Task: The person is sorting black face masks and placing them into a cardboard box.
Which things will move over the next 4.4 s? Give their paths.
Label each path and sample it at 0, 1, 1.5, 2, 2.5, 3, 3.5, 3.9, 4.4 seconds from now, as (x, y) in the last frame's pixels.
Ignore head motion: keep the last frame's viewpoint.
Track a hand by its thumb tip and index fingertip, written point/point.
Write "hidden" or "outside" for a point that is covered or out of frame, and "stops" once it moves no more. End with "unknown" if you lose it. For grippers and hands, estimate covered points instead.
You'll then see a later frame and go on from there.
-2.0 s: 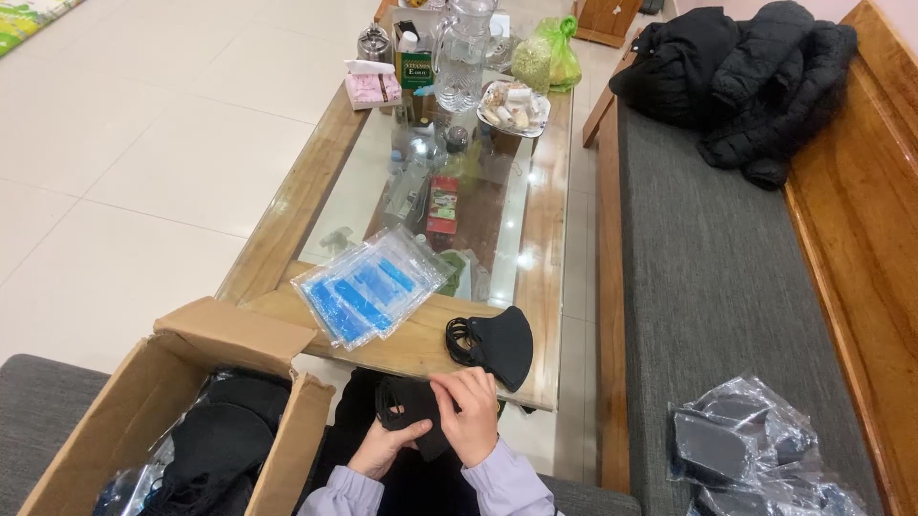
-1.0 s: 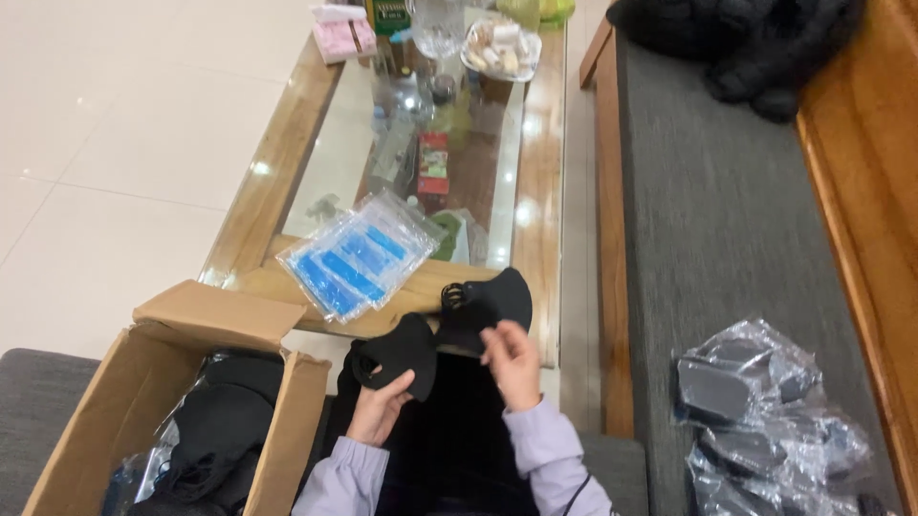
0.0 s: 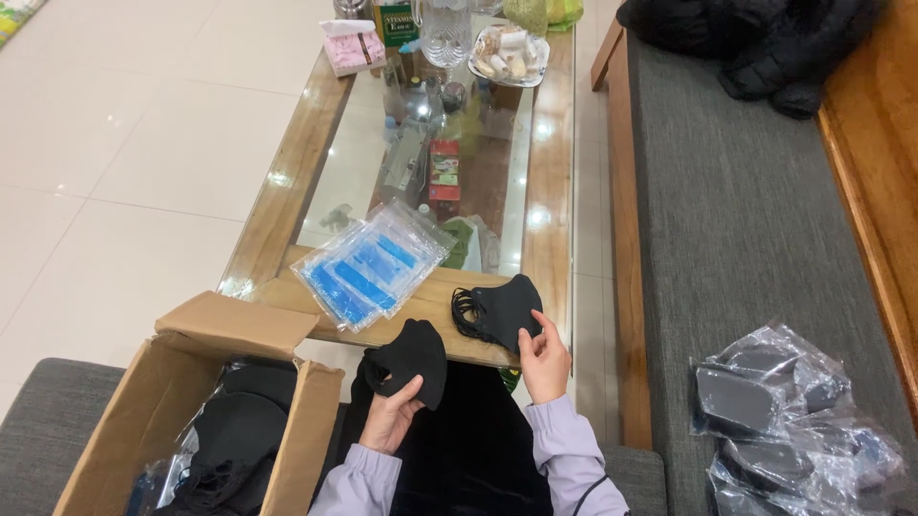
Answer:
small bunch of black face masks: (410, 363) (430, 378) (423, 381) (421, 366) (416, 366) (418, 369) (419, 369) (426, 371) (429, 380)
black face mask: hidden hidden hidden (422, 375) (507, 309) stops
left hand: (419, 380)/(415, 356) (439, 394)/(439, 375) (439, 392)/(438, 379) (434, 386)/(428, 370) (430, 382)/(419, 366) (434, 386)/(422, 372) (424, 384)/(424, 365) (432, 386)/(434, 371) (441, 395)/(444, 381)
right hand: (525, 332)/(531, 313) (451, 366)/(455, 330) (439, 368)/(446, 372) (452, 371)/(449, 361) (524, 331)/(539, 315) (522, 332)/(538, 308) (521, 330)/(529, 308) (452, 365)/(467, 325) (448, 368)/(449, 337)

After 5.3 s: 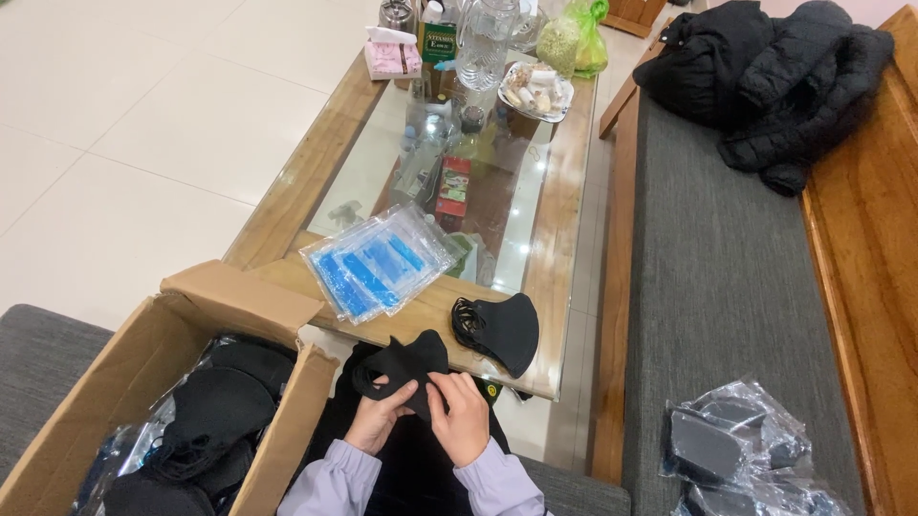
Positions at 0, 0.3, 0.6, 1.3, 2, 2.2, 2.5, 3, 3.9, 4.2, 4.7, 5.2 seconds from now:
small bunch of black face masks: (407, 367) (411, 369) (408, 373) (405, 371) (409, 371) (410, 372) (415, 377) (422, 390) (413, 371) (408, 372) stops
black face mask: (407, 373) (413, 373) (471, 344) (506, 328) (503, 326) (506, 329) (506, 329) (506, 329) (506, 329) hidden hidden hidden
black face mask: hidden hidden hidden hidden hidden hidden hidden hidden (415, 377) (483, 339) (502, 333) (502, 330)
left hand: (413, 384)/(414, 375) (422, 395)/(420, 377) (423, 392)/(412, 382) (413, 391)/(411, 373) (414, 392)/(413, 375) (417, 392)/(415, 376) (423, 397)/(422, 384) (428, 403)/(424, 397) (421, 396)/(419, 380) (415, 389)/(408, 379) (417, 384)/(409, 372) (410, 387)/(410, 372)
right hand: (431, 385)/(429, 376) (446, 380)/(447, 372) (489, 359)/(494, 355) (527, 351)/(543, 332) (498, 353)/(508, 324) (499, 352)/(512, 321) (445, 368)/(469, 328) (444, 370)/(443, 351) (445, 380)/(444, 368) (497, 354)/(506, 352) (523, 347)/(538, 335) (520, 348)/(527, 332)

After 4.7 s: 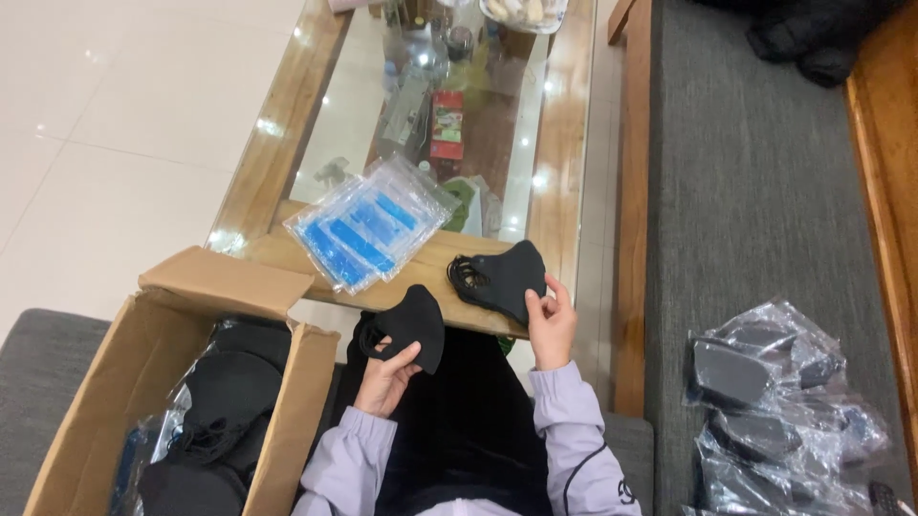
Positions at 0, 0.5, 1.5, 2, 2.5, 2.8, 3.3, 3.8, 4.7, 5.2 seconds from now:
small bunch of black face masks: (409, 325) (409, 328) (430, 347) (423, 348) (415, 326) (419, 334) (413, 328) (417, 332) (429, 339) (429, 348)
black face mask: hidden hidden hidden hidden (418, 336) (430, 339) (510, 276) stops
left hand: (423, 343)/(415, 332) (418, 346)/(416, 330) (437, 359)/(438, 351) (440, 359)/(434, 355) (424, 346)/(414, 342) (435, 351)/(425, 338) (424, 348)/(414, 330) (425, 349)/(423, 329) (433, 352)/(438, 342) (440, 358)/(445, 350)
right hand: (531, 293)/(546, 278) (528, 295)/(533, 277) (454, 333)/(450, 305) (439, 337)/(439, 336) (436, 347)/(433, 337) (462, 329)/(462, 317) (532, 299)/(542, 287) (526, 300)/(532, 281) (436, 338)/(453, 297) (443, 334)/(440, 312)

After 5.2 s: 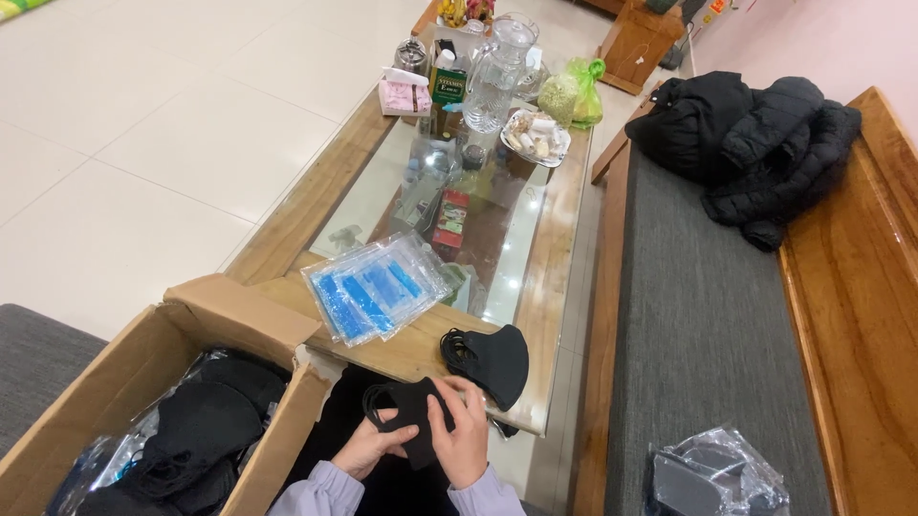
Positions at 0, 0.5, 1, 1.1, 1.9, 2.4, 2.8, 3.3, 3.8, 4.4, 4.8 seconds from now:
small bunch of black face masks: (412, 413) (399, 390) (401, 393) (395, 396) (391, 392) (394, 398) (395, 397) (409, 399) (401, 395) (401, 393) (389, 388)
black face mask: hidden (400, 397) (406, 411) (426, 395) (495, 359) (493, 359) (495, 360) (495, 360) (495, 360) (495, 360) hidden
black face mask: hidden hidden hidden hidden hidden hidden hidden hidden (400, 402) (401, 411) (488, 352)
left hand: (418, 428)/(423, 421) (403, 409)/(408, 401) (402, 416)/(394, 398) (402, 418)/(388, 404) (398, 413)/(387, 395) (399, 418)/(400, 400) (401, 415)/(405, 398) (408, 421)/(415, 413) (403, 415)/(407, 406) (406, 425)/(402, 412) (394, 415)/(370, 397)
right hand: (432, 398)/(433, 377) (421, 408)/(422, 395) (442, 406)/(430, 399) (457, 399)/(452, 389) (504, 385)/(513, 368) (501, 386)/(510, 369) (480, 390)/(488, 371) (434, 410)/(439, 378) (427, 411)/(425, 397) (433, 411)/(424, 402) (501, 379)/(513, 367)

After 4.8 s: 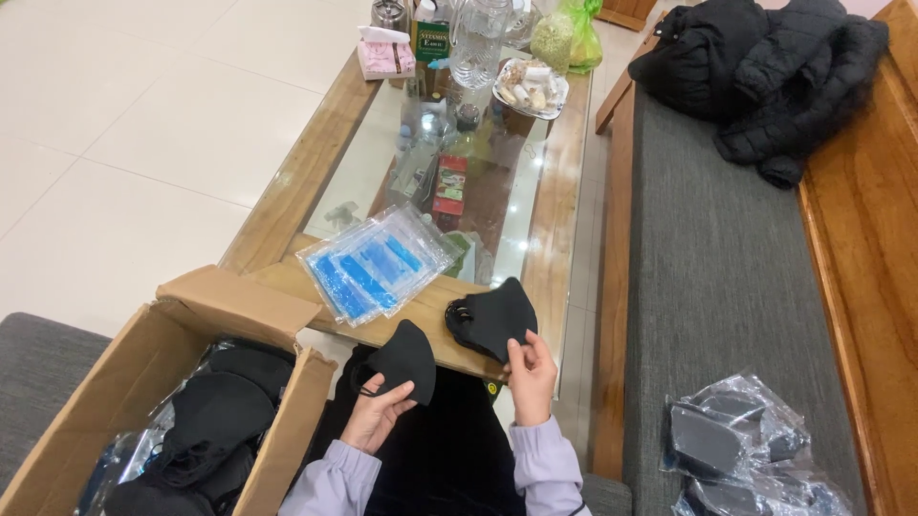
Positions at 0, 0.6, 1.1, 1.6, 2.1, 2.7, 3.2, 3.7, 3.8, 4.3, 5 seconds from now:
small bunch of black face masks: (402, 361) (403, 363) (402, 362) (400, 361) (405, 363) (401, 367) (495, 316) hidden hidden hidden hidden
left hand: (408, 387)/(384, 370) (410, 389)/(383, 373) (408, 390)/(379, 373) (407, 388)/(380, 371) (410, 389)/(385, 373) (411, 391)/(391, 373) (409, 384)/(415, 364) (410, 382)/(416, 362) (411, 381)/(416, 361) (411, 377)/(414, 357) (479, 349)/(486, 313)
right hand: (512, 344)/(524, 331) (519, 345)/(533, 328) (520, 347)/(532, 328) (522, 348)/(536, 326) (523, 348)/(529, 327) (423, 389)/(423, 384) (510, 340)/(521, 330) (516, 341)/(538, 320) (515, 341)/(543, 319) (502, 342)/(518, 330) (488, 352)/(522, 309)

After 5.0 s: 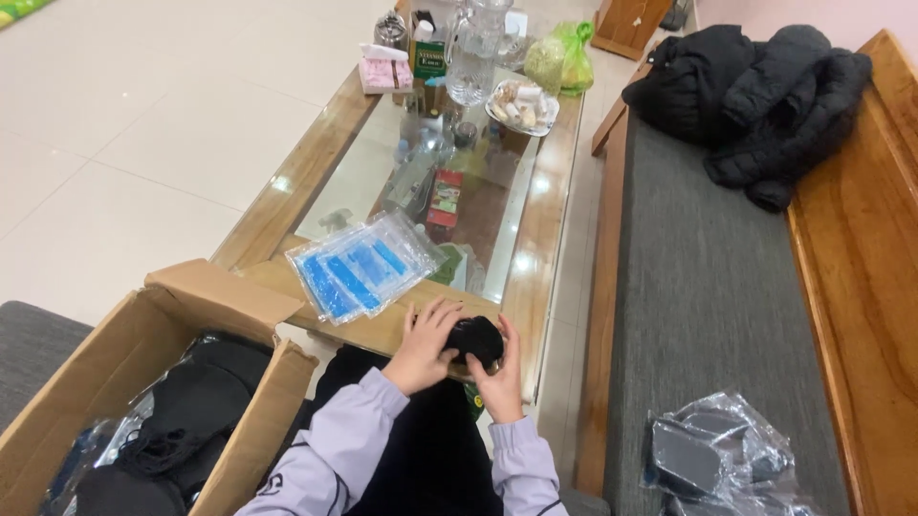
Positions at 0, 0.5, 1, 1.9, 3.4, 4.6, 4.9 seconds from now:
left hand: (459, 355)/(467, 318) (465, 351)/(485, 308) (452, 353)/(475, 311) (452, 350)/(488, 315) (442, 314)/(435, 294) (420, 290)/(415, 269) (421, 298)/(405, 300)
right hand: (468, 357)/(503, 316) (475, 353)/(483, 328) (480, 356)/(492, 322) (483, 359)/(491, 336) (476, 342)/(483, 322) (484, 339)/(497, 327) (485, 341)/(497, 327)

